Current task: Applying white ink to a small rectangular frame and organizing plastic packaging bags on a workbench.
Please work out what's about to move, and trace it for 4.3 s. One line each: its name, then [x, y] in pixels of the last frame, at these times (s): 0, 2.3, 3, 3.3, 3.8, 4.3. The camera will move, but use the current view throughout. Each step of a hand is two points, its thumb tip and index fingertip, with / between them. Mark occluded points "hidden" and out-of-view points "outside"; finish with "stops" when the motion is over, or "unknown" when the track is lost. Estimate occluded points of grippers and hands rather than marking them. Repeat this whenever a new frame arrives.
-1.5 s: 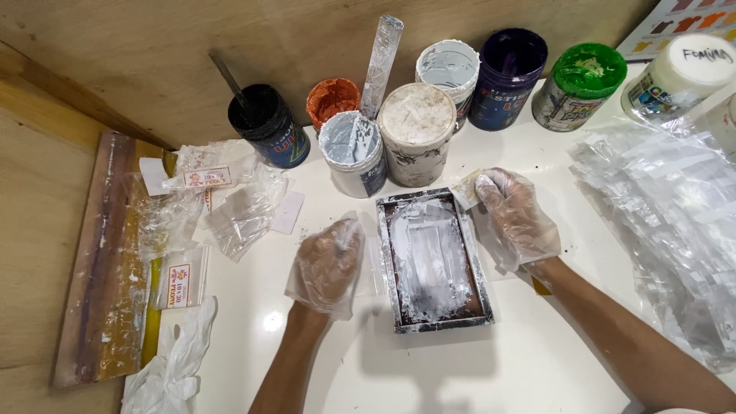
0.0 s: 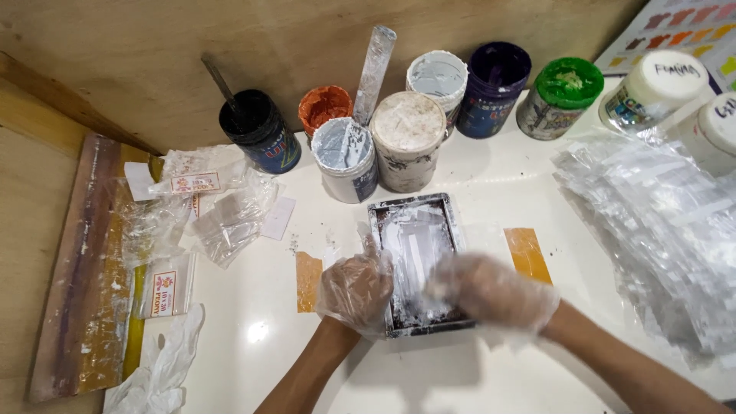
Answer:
small rectangular screen printing frame: [421, 265] [339, 269] [468, 249] [470, 252] [471, 256] [481, 256]
small yellowish squeegee: [437, 287] [485, 194] [513, 200] [510, 205] [496, 215] [495, 215]
left hand: [371, 257]/[363, 260] [323, 249]/[315, 236] [367, 266]/[398, 233] [389, 259]/[402, 249] [395, 243]/[418, 227] [463, 262]/[432, 224]
right hand: [446, 296]/[434, 288] [467, 209]/[457, 223] [532, 194]/[504, 195] [528, 197]/[523, 203] [507, 198]/[510, 208] [491, 207]/[489, 216]

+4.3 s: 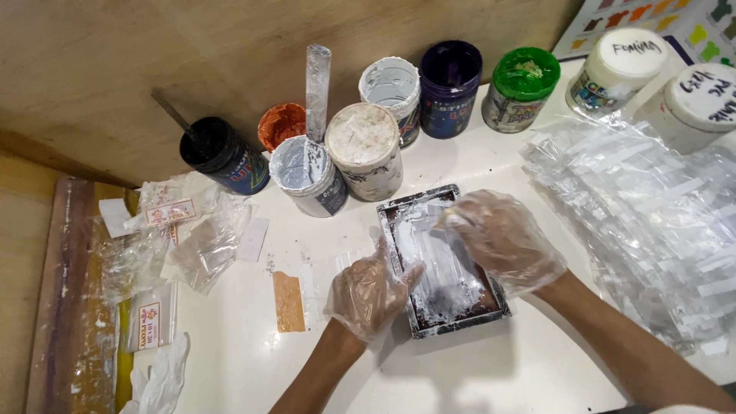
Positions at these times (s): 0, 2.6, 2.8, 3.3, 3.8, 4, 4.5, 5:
small rectangular screen printing frame: [443, 261] [430, 265] [436, 266] [430, 264] [432, 262] [423, 263] [434, 268] [430, 270]
small yellowish squeegee: [451, 219] [452, 279] [451, 239] [449, 270] [418, 232] [429, 267] [446, 241] [429, 203]
left hand: [422, 271]/[389, 235] [424, 303]/[386, 219] [425, 305]/[384, 231] [421, 305]/[385, 230] [414, 306]/[382, 229] [421, 306]/[379, 227] [417, 314]/[380, 235] [368, 252]/[360, 237]
right hand: [445, 212]/[447, 219] [449, 290]/[454, 281] [449, 237]/[466, 253] [452, 262]/[457, 273] [420, 231]/[422, 244] [428, 255]/[429, 263] [445, 243]/[445, 242] [423, 212]/[432, 192]

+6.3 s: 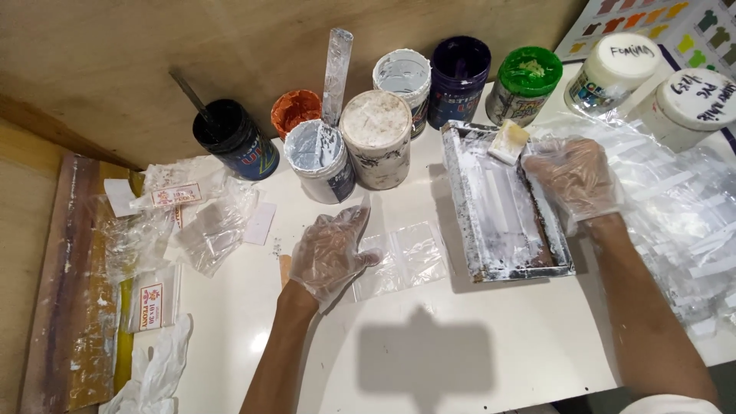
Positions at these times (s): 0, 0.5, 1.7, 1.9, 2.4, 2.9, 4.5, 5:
small rectangular screen printing frame: [505, 202] [471, 237] [449, 266] [442, 260] [357, 259] [389, 273] [398, 370] [396, 352]
small yellowish squeegee: [508, 141] [469, 170] [446, 204] [461, 188] [479, 171] [473, 184] [400, 314] [412, 329]
long clear plastic bag: [393, 260] [467, 247] [467, 247] [467, 247] [467, 247] [467, 247] [467, 247] [387, 260]
left hand: [379, 254]/[364, 209] [376, 240]/[384, 224] [402, 246]/[386, 213] [393, 240]/[377, 209] [314, 234]/[308, 212] [354, 238]/[343, 234] [391, 318]/[388, 316] [388, 269]/[382, 256]
right hand: [530, 160]/[540, 169] [492, 179]/[498, 195] [455, 198]/[458, 181] [465, 190]/[467, 184] [490, 162]/[484, 163] [478, 176]/[476, 191] [418, 324]/[405, 331] [418, 259]/[413, 262]

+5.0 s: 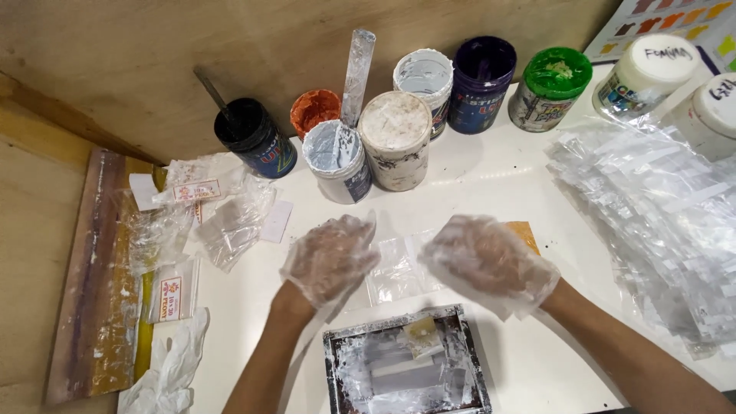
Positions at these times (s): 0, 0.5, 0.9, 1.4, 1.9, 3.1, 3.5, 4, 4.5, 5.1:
long clear plastic bag: [400, 267] [416, 243] [405, 238] [445, 196] [493, 175] [722, 180] [704, 187] [709, 210] hidden hidden
left hand: [400, 274]/[394, 260] [381, 246]/[382, 236] [389, 240]/[382, 189] [411, 222]/[400, 183] [452, 210]/[453, 187] outside/[724, 248] outside/[721, 250] outside/[688, 263] [664, 204]/[603, 167] [388, 216]/[360, 193]
right hand: [431, 264]/[426, 267] [467, 209]/[456, 214] [450, 284]/[445, 284] [491, 180]/[477, 154] [550, 97]/[554, 84] [680, 113]/[661, 99] [649, 109]/[660, 105] [665, 103]/[668, 125] [676, 4]/[679, 2] [318, 68]/outside

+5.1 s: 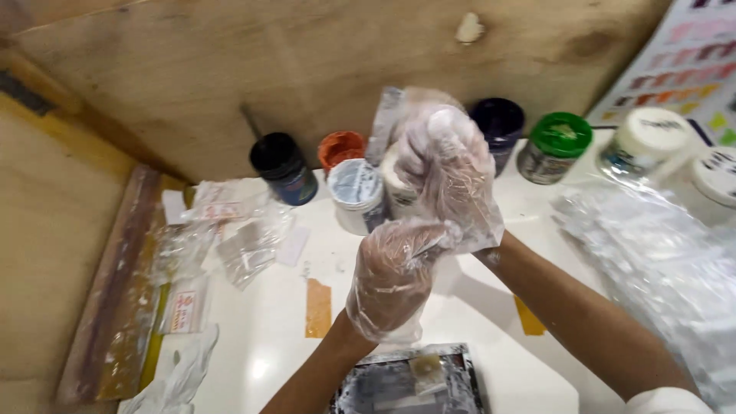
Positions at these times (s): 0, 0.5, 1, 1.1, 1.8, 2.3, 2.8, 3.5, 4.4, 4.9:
long clear plastic bag: hidden hidden [255, 253] [259, 253] [255, 229] [246, 235] [229, 229] [253, 231] [293, 183] [434, 186]
clear packet of plastic bags: [253, 245] [253, 245] [248, 260] [252, 261] [248, 241] [238, 245] [224, 246] [251, 259] [254, 254] [261, 255]
left hand: [431, 251]/[407, 228] [236, 261]/[214, 270] [225, 268]/[210, 273] [229, 265]/[219, 259] [249, 242]/[223, 242] [208, 250]/[199, 254] [179, 255]/[145, 245] [234, 223]/[199, 223] [204, 187]/[204, 191] [209, 200]/[192, 215]
right hand: [417, 127]/[438, 60] [245, 233]/[231, 220] [299, 274]/[279, 254] [290, 262]/[284, 251] [265, 210]/[274, 219] [248, 153]/[261, 187] [242, 180]/[252, 188] [229, 192]/[242, 195] [333, 161]/[340, 160] [504, 151]/[483, 165]

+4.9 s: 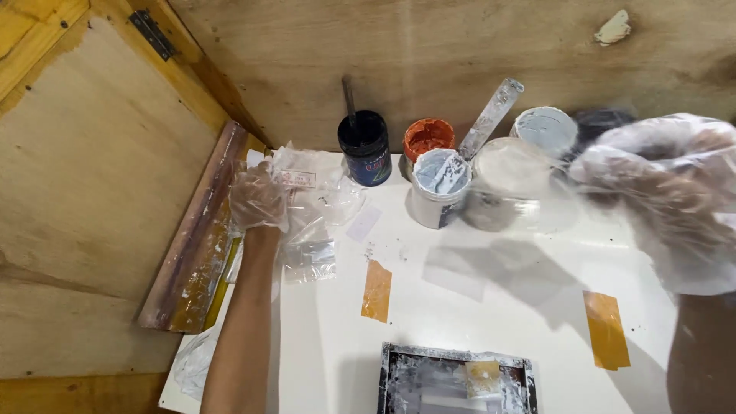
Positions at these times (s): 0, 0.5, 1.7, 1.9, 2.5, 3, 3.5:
long clear plastic bag: [523, 190] [533, 200] [481, 202] [453, 222] [466, 292] [469, 290] [477, 295]
left hand: [269, 169]/[252, 182] [276, 144]/[236, 125] [451, 235]/[426, 156] [422, 233]/[399, 181] [396, 273]/[389, 283] [399, 268]/[390, 265] [400, 291]/[393, 272]
right hand: [622, 162]/[587, 175] [582, 190]/[570, 188] [553, 218]/[496, 186] [502, 273]/[457, 205] [519, 284]/[500, 270] [488, 254]/[485, 236] [525, 279]/[534, 256]

